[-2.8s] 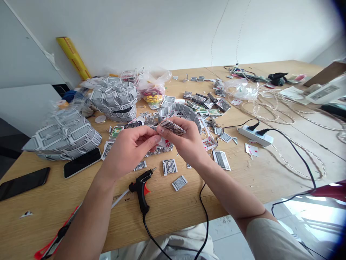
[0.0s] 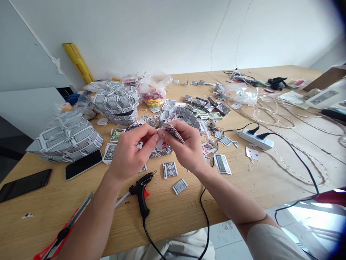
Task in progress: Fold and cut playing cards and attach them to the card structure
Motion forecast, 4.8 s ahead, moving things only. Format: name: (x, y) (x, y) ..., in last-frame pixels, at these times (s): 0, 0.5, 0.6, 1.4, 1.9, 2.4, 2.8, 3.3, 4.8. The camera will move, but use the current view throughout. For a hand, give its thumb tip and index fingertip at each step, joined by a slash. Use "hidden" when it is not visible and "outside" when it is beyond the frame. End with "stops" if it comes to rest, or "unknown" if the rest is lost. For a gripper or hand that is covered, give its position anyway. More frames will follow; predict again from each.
folded eight of diamonds card: (171, 133) (172, 133) (172, 134) (173, 130) (159, 133) (153, 135) (156, 132) (158, 133) (159, 134)
left hand: (158, 136)/(158, 142) (160, 137)/(160, 143) (161, 138)/(161, 144) (160, 135)/(158, 143) (145, 126)/(146, 131) (145, 125)/(153, 130) (148, 126)/(156, 136) (156, 130)/(158, 134) (156, 130)/(155, 136)
right hand: (154, 133)/(161, 136) (158, 131)/(161, 135) (160, 131)/(162, 134) (161, 126)/(169, 133) (151, 144)/(153, 124) (154, 136)/(158, 136) (159, 133)/(164, 128) (157, 133)/(163, 132) (159, 133)/(164, 135)

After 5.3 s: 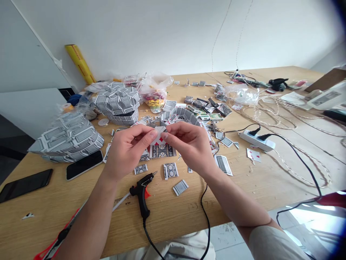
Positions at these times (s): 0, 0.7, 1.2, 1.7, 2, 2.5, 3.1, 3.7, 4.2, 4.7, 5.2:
folded eight of diamonds card: (158, 136) (160, 139) (159, 143) (159, 144) (162, 142) (162, 142) (162, 142) (162, 141) (159, 141) (160, 139) (157, 144)
left hand: (155, 132)/(158, 139) (156, 134)/(157, 144) (157, 135)/(154, 148) (155, 136)/(152, 147) (155, 137)/(151, 150) (157, 138)/(148, 152) (157, 140)/(146, 156) (158, 138)/(147, 155) (157, 137)/(147, 151) (158, 136)/(146, 150) (155, 136)/(151, 148)
right hand: (158, 138)/(163, 136) (157, 138)/(164, 141) (155, 142)/(165, 146) (155, 144)/(162, 146) (158, 141)/(164, 142) (158, 142)/(164, 142) (157, 141)/(164, 143) (157, 139)/(164, 142) (155, 142)/(163, 145) (156, 138)/(165, 142) (152, 147)/(160, 147)

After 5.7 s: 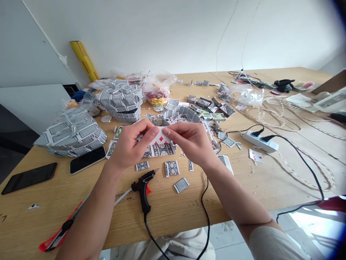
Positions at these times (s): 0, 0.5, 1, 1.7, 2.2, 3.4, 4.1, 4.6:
folded eight of diamonds card: (159, 136) (160, 134) (161, 131) (162, 130) (159, 127) (161, 124) stops
left hand: (158, 129)/(153, 140) (158, 129)/(150, 138) (158, 131)/(155, 137) (156, 130)/(154, 135) (159, 125)/(156, 126) (159, 128)/(158, 135) (164, 129)/(158, 137) (161, 131)/(157, 143)
right hand: (160, 133)/(160, 139) (159, 134)/(159, 138) (164, 131)/(163, 127) (165, 128)/(166, 124) (165, 133)/(164, 129) (159, 133)/(173, 126) (166, 123)/(172, 127) (165, 124)/(167, 129)

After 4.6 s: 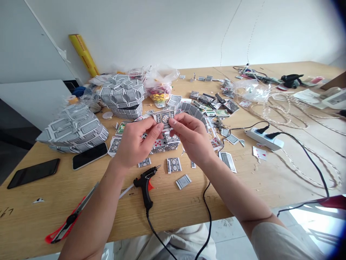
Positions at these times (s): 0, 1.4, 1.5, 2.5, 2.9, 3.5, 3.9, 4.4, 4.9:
folded eight of diamonds card: (164, 119) (165, 115) (165, 115) (159, 137) (159, 137) stops
left hand: (164, 126)/(159, 139) (159, 122)/(155, 134) (160, 122)/(155, 134) (158, 142)/(156, 137) (158, 142)/(157, 137) (159, 143)/(157, 139) (158, 143)/(157, 138) (158, 148)/(157, 143) (157, 144)/(157, 144)
right hand: (168, 119)/(170, 125) (168, 120)/(171, 128) (168, 120)/(171, 124) (167, 142)/(161, 136) (167, 142)/(160, 136) (168, 143)/(161, 138) (163, 142)/(162, 137) (165, 142)/(161, 142) (166, 143)/(162, 140)

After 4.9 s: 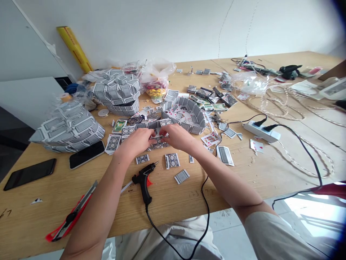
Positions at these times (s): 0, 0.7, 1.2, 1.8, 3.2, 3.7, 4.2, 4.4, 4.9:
folded eight of diamonds card: (157, 136) (157, 137) (158, 137) (156, 127) (156, 126) (162, 127) stops
ten of diamonds card: (113, 143) (113, 143) (113, 143) (113, 143) (113, 143) (113, 143) (114, 142) (113, 142) (123, 112)
left hand: (155, 141)/(155, 141) (156, 141)/(156, 139) (155, 141)/(155, 141) (152, 132)/(152, 133) (113, 133)/(115, 134) (117, 145)/(109, 143) (118, 145)/(107, 144) (116, 145)/(108, 144) (124, 120)/(118, 119)
right hand: (164, 139)/(160, 136) (164, 139)/(162, 137) (164, 139)/(161, 137) (165, 127)/(160, 130) (162, 126)/(157, 128) (167, 124)/(161, 126) (168, 122)/(163, 126) (168, 123)/(163, 126) (168, 121)/(162, 121)

